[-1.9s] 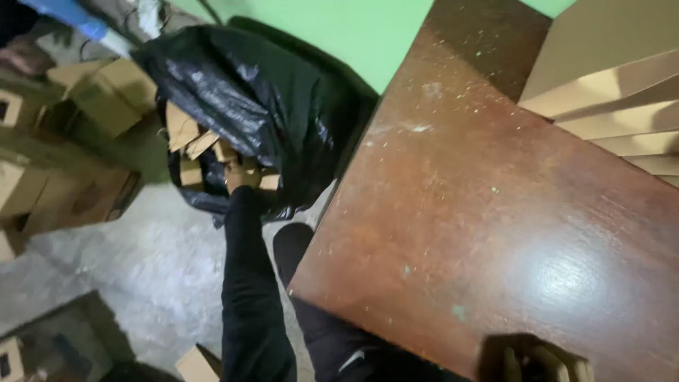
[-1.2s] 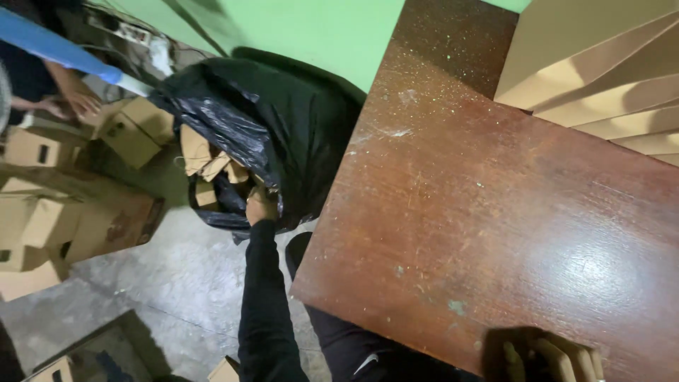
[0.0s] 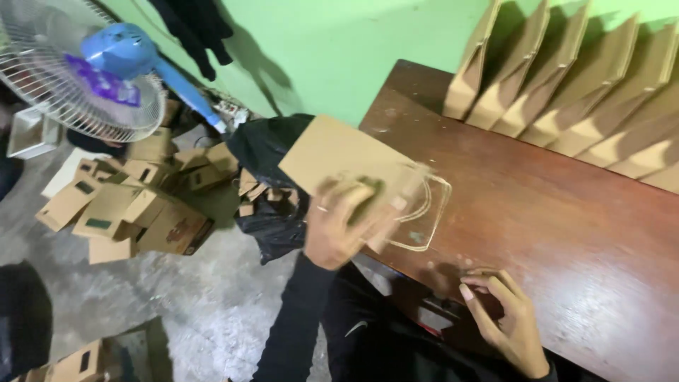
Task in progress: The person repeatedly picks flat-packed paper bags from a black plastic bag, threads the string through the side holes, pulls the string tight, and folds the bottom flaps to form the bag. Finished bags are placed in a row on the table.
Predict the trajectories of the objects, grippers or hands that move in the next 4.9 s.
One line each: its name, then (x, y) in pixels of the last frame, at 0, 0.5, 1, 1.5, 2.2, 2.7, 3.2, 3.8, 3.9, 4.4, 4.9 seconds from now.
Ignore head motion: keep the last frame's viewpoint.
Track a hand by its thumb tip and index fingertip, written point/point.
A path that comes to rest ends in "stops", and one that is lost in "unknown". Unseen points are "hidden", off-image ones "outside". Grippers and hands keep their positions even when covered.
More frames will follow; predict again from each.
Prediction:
brown paper bag with window and string: (350, 175) (482, 256) (495, 232) (438, 256) (434, 255) (451, 268) (426, 250) (449, 256) (450, 258) (462, 265) (449, 253)
left hand: (384, 213)/(367, 193) (516, 324)/(509, 308) (507, 328)/(515, 304) (412, 273)/(476, 260) (423, 276)/(447, 254) (441, 310)/(466, 309) (407, 278)/(442, 256) (407, 263)/(438, 256) (408, 262)/(436, 255) (414, 259)/(439, 251) (410, 249)/(432, 242)
right hand: (465, 291)/(461, 284) (520, 315)/(511, 302) (529, 314)/(521, 296) (481, 320)/(479, 305) (475, 323)/(479, 335) (450, 342)/(446, 331) (504, 318)/(505, 311) (507, 316)/(493, 307) (503, 318)/(489, 309) (509, 335)/(505, 330) (515, 324)/(523, 342)

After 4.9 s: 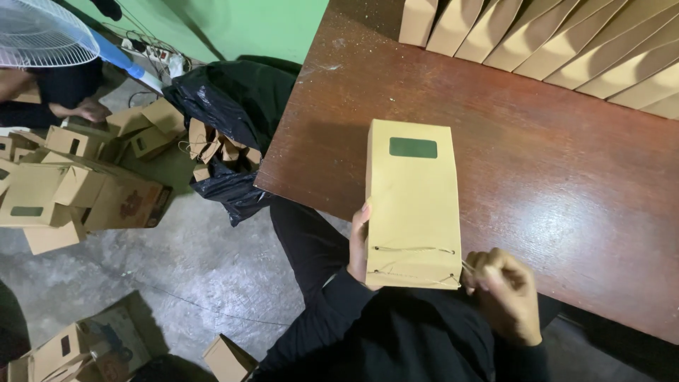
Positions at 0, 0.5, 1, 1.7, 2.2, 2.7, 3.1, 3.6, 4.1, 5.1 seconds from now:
brown paper bag with window and string: (414, 204) (412, 199) (427, 200) (470, 228) (423, 203) (427, 210) (431, 218) (434, 217) (432, 212) (442, 215)
left hand: (372, 204)/(396, 193) (369, 201)/(401, 189) (391, 208)/(423, 199) (445, 290)/(437, 246) (385, 242)/(389, 229) (387, 229)/(385, 230) (414, 256)/(402, 244) (409, 257)/(395, 244) (399, 234)/(400, 234) (409, 242)/(402, 240)
right hand: (484, 272)/(492, 287) (523, 267)/(521, 283) (448, 276)/(457, 285) (540, 303)/(517, 296) (583, 301)/(555, 314) (584, 287)/(556, 288) (648, 280)/(619, 286) (626, 262)/(615, 289) (597, 278)/(584, 295) outside/(637, 295)

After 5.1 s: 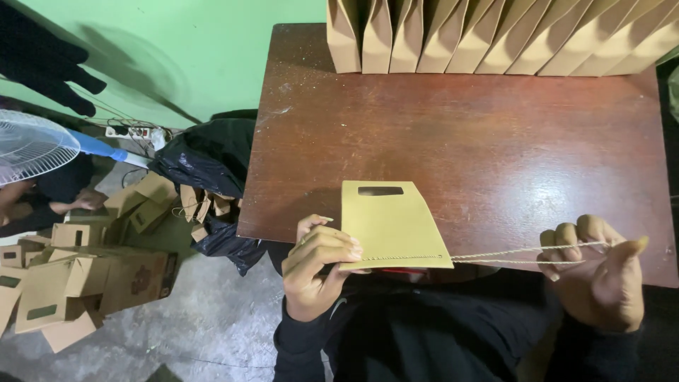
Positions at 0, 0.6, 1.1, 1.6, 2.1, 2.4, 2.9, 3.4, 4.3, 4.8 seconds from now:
brown paper bag with window and string: (392, 225) (414, 218) (416, 208) (419, 212) (428, 210) (439, 210) (422, 208) (431, 210) (459, 212) (521, 184)
left hand: (359, 259)/(355, 258) (381, 253)/(386, 257) (379, 237)/(382, 248) (383, 244)/(381, 253) (399, 241)/(393, 250) (402, 237)/(406, 249) (378, 230)/(382, 241) (390, 235)/(395, 250) (412, 245)/(414, 256) (476, 295)/(466, 255)
right hand: (641, 240)/(594, 255) (614, 227)/(602, 226) (638, 225)/(621, 243) (656, 240)/(633, 248) outside/(670, 261) outside/(674, 261) (612, 274)/(602, 259) (662, 236)/(672, 239) (543, 265)/(531, 284) (518, 265)/(506, 279)

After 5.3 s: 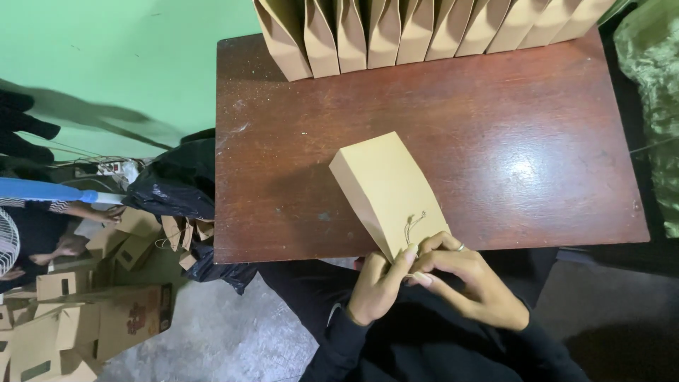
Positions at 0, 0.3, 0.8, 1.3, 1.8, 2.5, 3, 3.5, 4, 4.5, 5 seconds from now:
brown paper bag with window and string: (389, 196) (393, 203) (390, 203) (397, 202) (401, 206) (458, 196) (444, 190) (417, 171) (426, 167) stops
left hand: (411, 249)/(427, 255) (409, 256)/(424, 262) (402, 247)/(429, 252) (404, 249)/(433, 265) (405, 255)/(435, 276) (422, 250)/(450, 250) (423, 275)/(429, 268) (406, 241)/(410, 229) (408, 236)/(409, 223) (412, 235)/(416, 237) (414, 236)/(416, 233)
right hand: (419, 279)/(413, 283) (443, 256)/(443, 249) (458, 230)/(458, 233) (465, 221)/(467, 235) (469, 221)/(470, 232) (468, 255)/(465, 257) (420, 255)/(423, 257) (407, 237)/(414, 233) (416, 236)/(415, 228) (427, 230)/(427, 227) (425, 231)/(426, 227)

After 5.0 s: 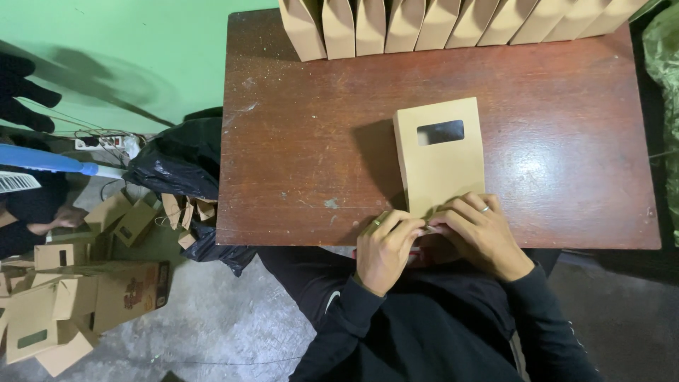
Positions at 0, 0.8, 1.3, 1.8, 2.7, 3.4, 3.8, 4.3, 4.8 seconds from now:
brown paper bag with window and string: (440, 159) (438, 159) (439, 158) (439, 158) (414, 190) (355, 190) (247, 128) (260, 9) (271, 5)
left hand: (423, 229)/(425, 227) (423, 226)/(425, 227) (424, 223)/(423, 226) (419, 228)/(421, 225) (407, 260)/(373, 222) (380, 235)/(322, 201) (281, 170)/(241, 163) (301, 63)/(265, 79) (298, 61)/(253, 31)
right hand: (434, 225)/(435, 221) (441, 234)/(435, 230) (438, 237)/(440, 232) (439, 230)/(442, 223) (456, 211)/(447, 198) (378, 253)/(380, 250) (392, 219)/(388, 199) (392, 217)/(389, 204) (391, 214)/(388, 205)

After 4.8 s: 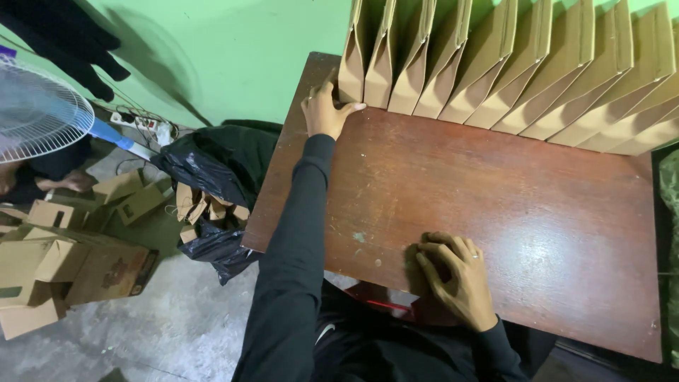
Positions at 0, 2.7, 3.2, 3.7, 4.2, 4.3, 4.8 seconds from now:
brown paper bag with window and string: hidden (234, 210) (216, 222) (213, 249) (407, 299) (427, 300) (508, 300)
left hand: (363, 104)/(332, 69) (241, 210)/(250, 216) (219, 231)/(217, 241) (179, 297)/(183, 276) (343, 274)/(350, 243) (364, 275)/(368, 238) (420, 301)/(421, 241)
right hand: (421, 259)/(419, 250) (363, 255)/(356, 233) (298, 256)/(307, 210) (315, 285)/(312, 243) (490, 306)/(479, 276) (501, 320)/(505, 295) (570, 367)/(561, 378)

